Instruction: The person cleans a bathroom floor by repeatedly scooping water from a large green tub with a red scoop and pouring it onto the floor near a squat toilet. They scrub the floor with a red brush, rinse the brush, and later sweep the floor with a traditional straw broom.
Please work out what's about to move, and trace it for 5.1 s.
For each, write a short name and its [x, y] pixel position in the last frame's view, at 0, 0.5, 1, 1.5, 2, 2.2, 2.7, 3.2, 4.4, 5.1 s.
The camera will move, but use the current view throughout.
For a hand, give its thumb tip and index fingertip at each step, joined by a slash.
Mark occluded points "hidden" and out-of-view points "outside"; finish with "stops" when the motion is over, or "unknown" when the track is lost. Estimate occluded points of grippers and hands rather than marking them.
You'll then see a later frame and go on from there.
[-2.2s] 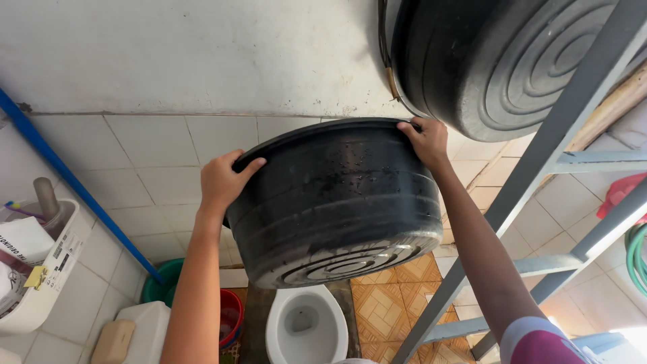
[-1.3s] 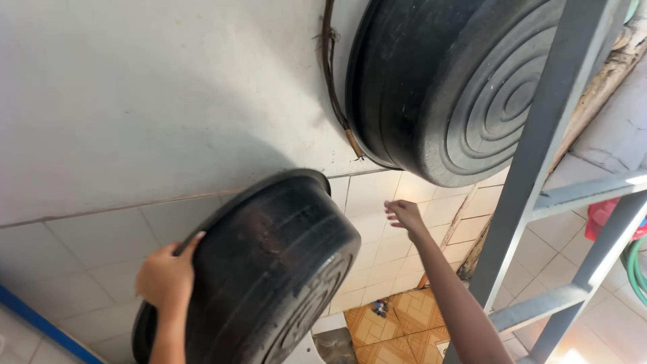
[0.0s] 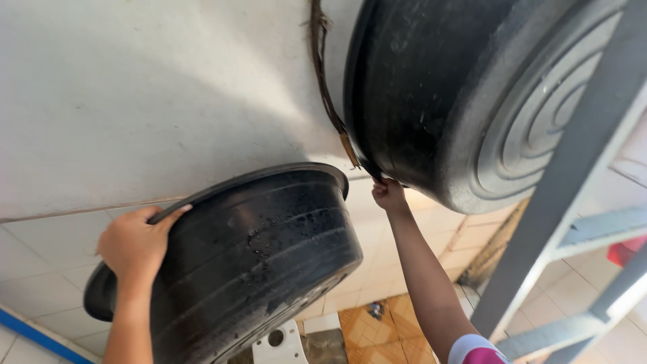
wet black plastic basin: [233, 263] [236, 263] [254, 257] [260, 254] [253, 247] [241, 238] [249, 244] [238, 243] [277, 224] [299, 196]
large black basin with a worn gray bottom: [480, 96] [466, 102] [467, 107] [472, 111] [479, 110] [474, 109] [472, 114] [471, 117] [480, 127] [478, 131]
left hand: [187, 205]/[168, 222] [190, 196]/[163, 229] [211, 179]/[170, 210] [227, 170]/[189, 194] [223, 178]/[184, 198] [223, 175]/[183, 198] [224, 177]/[180, 195] [219, 178]/[179, 201] [242, 157]/[207, 174] [289, 113]/[265, 130]
right hand: [379, 178]/[379, 174] [387, 186]/[386, 180] [395, 191]/[393, 185] [404, 199]/[400, 193] [401, 188]/[402, 183] [398, 188]/[400, 182] [375, 179]/[381, 178] [368, 176]/[377, 175] [397, 199]/[397, 198] [403, 203]/[402, 203]

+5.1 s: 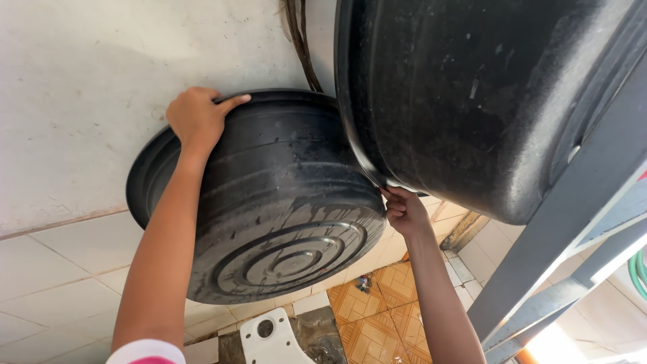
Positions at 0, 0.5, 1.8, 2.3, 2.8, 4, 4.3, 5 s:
wet black plastic basin: [268, 197] [272, 191] hidden [284, 136] [290, 137] [292, 121] stops
large black basin with a worn gray bottom: [470, 101] [460, 105] [453, 112] [468, 112] [468, 112] [454, 108] [447, 104] [453, 107]
left hand: [245, 94]/[215, 118] [268, 79]/[232, 96] unknown
right hand: [390, 189]/[389, 189] [392, 193]/[393, 197] [365, 210]/[359, 210] [326, 245]/[326, 247] [334, 245]/[332, 245] [420, 206]/[414, 199] [412, 215]/[418, 211] [411, 214]/[407, 215]

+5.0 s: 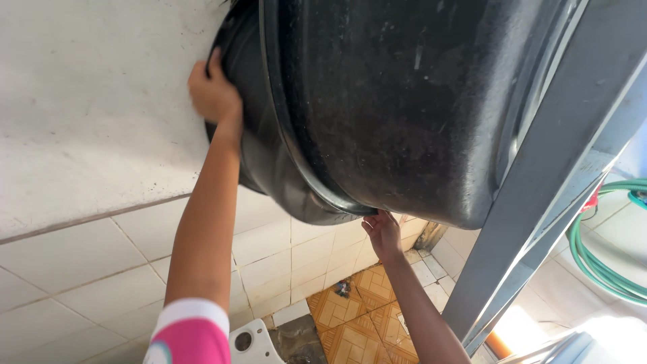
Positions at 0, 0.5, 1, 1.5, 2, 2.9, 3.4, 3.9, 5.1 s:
wet black plastic basin: [258, 126] [266, 121] [271, 90] [274, 106] [277, 124] [268, 98] [262, 107] [262, 107] hidden
large black basin with a worn gray bottom: [404, 106] [413, 103] [422, 101] [414, 97] [410, 103] [398, 84] [397, 102] stops
left hand: [214, 54]/[221, 75] [223, 51]/[227, 64] [250, 89]/[257, 96] [243, 85]/[251, 86] [274, 102]/[259, 89] [264, 95]/[261, 92] [259, 143]/[255, 139] [294, 267]/[294, 271] outside
right hand: [379, 208]/[375, 209] [382, 202]/[365, 202] [387, 196]/[391, 189] [376, 186]/[378, 181] [376, 191]/[375, 187] [345, 163]/[342, 163] [345, 197]/[344, 197] [349, 282]/[351, 275] outside

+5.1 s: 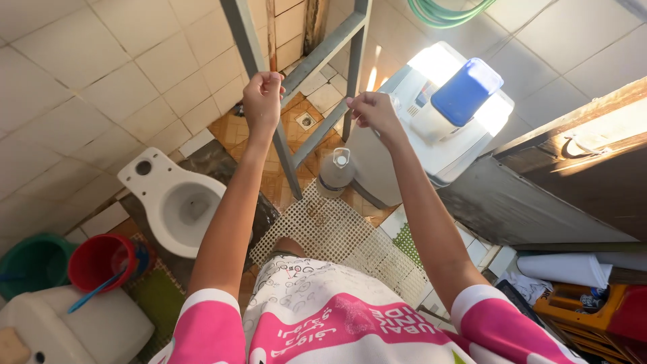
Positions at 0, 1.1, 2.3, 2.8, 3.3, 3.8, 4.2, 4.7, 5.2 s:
left hand: [277, 77]/[283, 80] outside outside outside [269, 56]/[254, 40] [341, 91]/[339, 88] [473, 141]/[471, 144] [573, 192]/[572, 197] outside/[645, 236]
right hand: [346, 100]/[348, 107] outside outside outside [262, 26]/[266, 23] [344, 84]/[341, 80] [483, 140]/[481, 147] [580, 216]/[579, 215] [646, 261]/[634, 263]

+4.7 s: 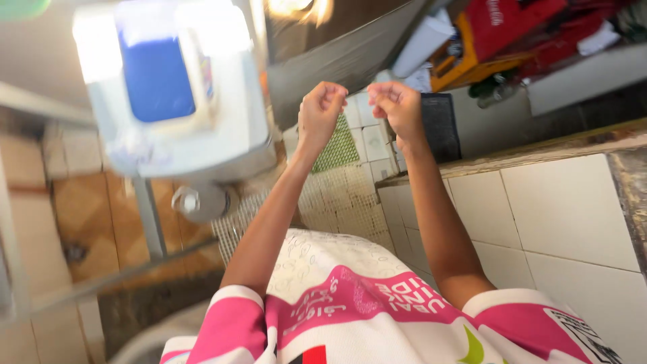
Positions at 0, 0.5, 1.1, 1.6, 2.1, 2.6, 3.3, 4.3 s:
small white rag: hidden hidden hidden [438, 48] [438, 48] [438, 48] hidden [527, 39]
left hand: [342, 93]/[346, 94] [426, 34]/[428, 37] outside outside outside outside outside outside
right hand: [371, 92]/[371, 89] [448, 49]/[444, 59] outside outside outside outside outside outside

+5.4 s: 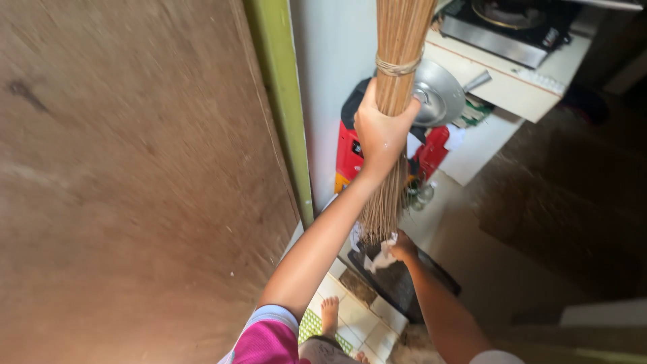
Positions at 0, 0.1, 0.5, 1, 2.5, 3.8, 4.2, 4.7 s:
straw broom: [390, 126] [388, 116] [376, 86] [381, 111] outside outside outside outside
left hand: [415, 99]/[390, 80] [414, 86]/[389, 68] [400, 52]/[378, 37] [400, 100]/[382, 85] outside outside outside unknown
right hand: [387, 255]/[395, 230] [392, 242]/[398, 230] [404, 251]/[407, 251] [413, 192]/[418, 198] outside outside outside outside

